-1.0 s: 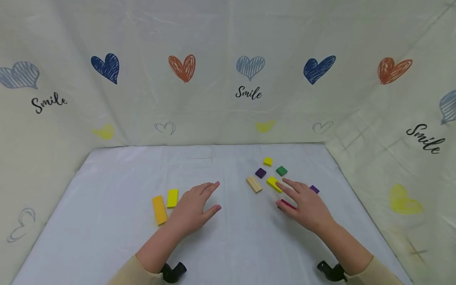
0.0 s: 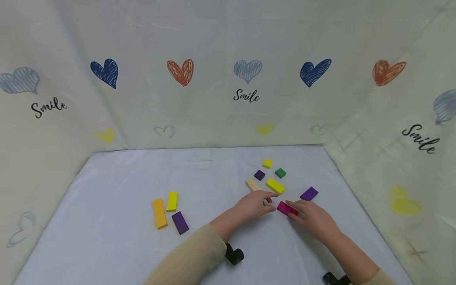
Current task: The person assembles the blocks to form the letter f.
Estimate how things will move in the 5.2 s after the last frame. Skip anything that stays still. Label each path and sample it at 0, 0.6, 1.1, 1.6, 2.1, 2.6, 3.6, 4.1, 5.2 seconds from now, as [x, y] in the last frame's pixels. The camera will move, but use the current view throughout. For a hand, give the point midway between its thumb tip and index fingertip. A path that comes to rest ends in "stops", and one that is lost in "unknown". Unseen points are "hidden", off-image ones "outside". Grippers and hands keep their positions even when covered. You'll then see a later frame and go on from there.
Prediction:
magenta rectangular block: [287, 209] [288, 210] [285, 210] [267, 209] [240, 214] [230, 217] [226, 219] stops
left hand: [284, 204] [290, 207] [287, 210] [268, 208] [241, 210] [232, 215] [227, 216] [230, 219] [231, 221]
right hand: [294, 213] [296, 215] [293, 215] [275, 214] [248, 219] [237, 224] [238, 217] [235, 218] [236, 223]

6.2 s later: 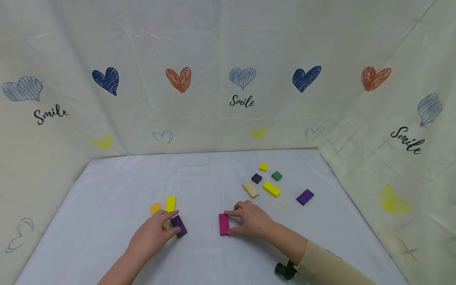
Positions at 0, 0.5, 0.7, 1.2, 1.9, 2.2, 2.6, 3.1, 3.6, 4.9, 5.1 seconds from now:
dark purple rectangular block: [179, 226] [179, 226] [179, 225] [180, 227] [183, 228] [186, 228] [192, 218] [209, 202] [220, 202] [222, 205] [223, 205]
left hand: [185, 223] [186, 226] [185, 227] [185, 229] [191, 229] [193, 225] [199, 214] [216, 199] [225, 198] [226, 206] [226, 209]

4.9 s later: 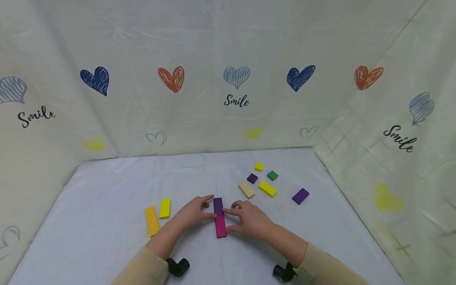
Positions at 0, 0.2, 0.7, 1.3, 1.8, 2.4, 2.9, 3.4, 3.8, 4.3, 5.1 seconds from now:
left hand: [222, 207] [222, 210] [222, 211] [222, 214] [221, 214] [199, 205] [166, 206] [158, 213] [157, 216] [158, 217] [154, 206]

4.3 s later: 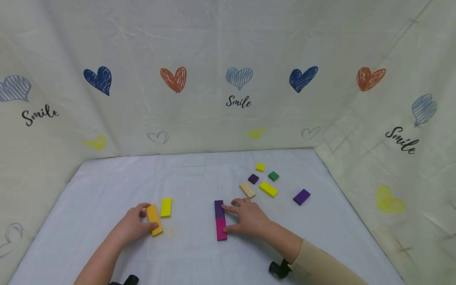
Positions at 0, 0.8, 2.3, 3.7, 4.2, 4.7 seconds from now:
magenta rectangular block: [221, 229] [221, 229] [221, 229] [221, 230] [221, 233] [221, 238]
long orange block: [155, 220] [153, 215] [209, 185] [218, 188] [217, 191] [217, 195]
left hand: [159, 216] [156, 206] [213, 176] [222, 181] [221, 186] [221, 189]

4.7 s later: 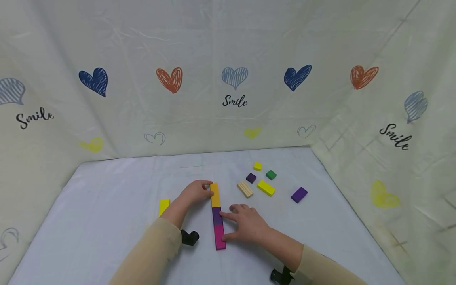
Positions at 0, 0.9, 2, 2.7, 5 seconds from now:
yellow rectangular block: [165, 207] [165, 207] [165, 207] [165, 207] [175, 197]
left hand: [219, 189] [218, 190] [200, 190] [171, 198] [180, 193]

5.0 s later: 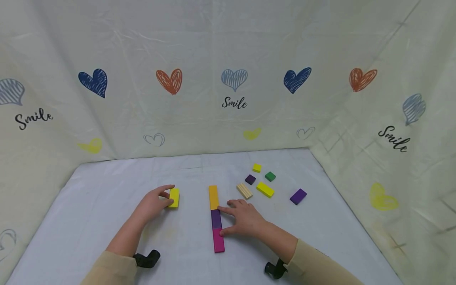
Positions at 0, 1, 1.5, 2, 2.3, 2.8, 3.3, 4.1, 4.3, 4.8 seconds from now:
yellow rectangular block: [174, 199] [192, 195] [200, 193] stops
left hand: [179, 195] [197, 191] [204, 189] [204, 189] stops

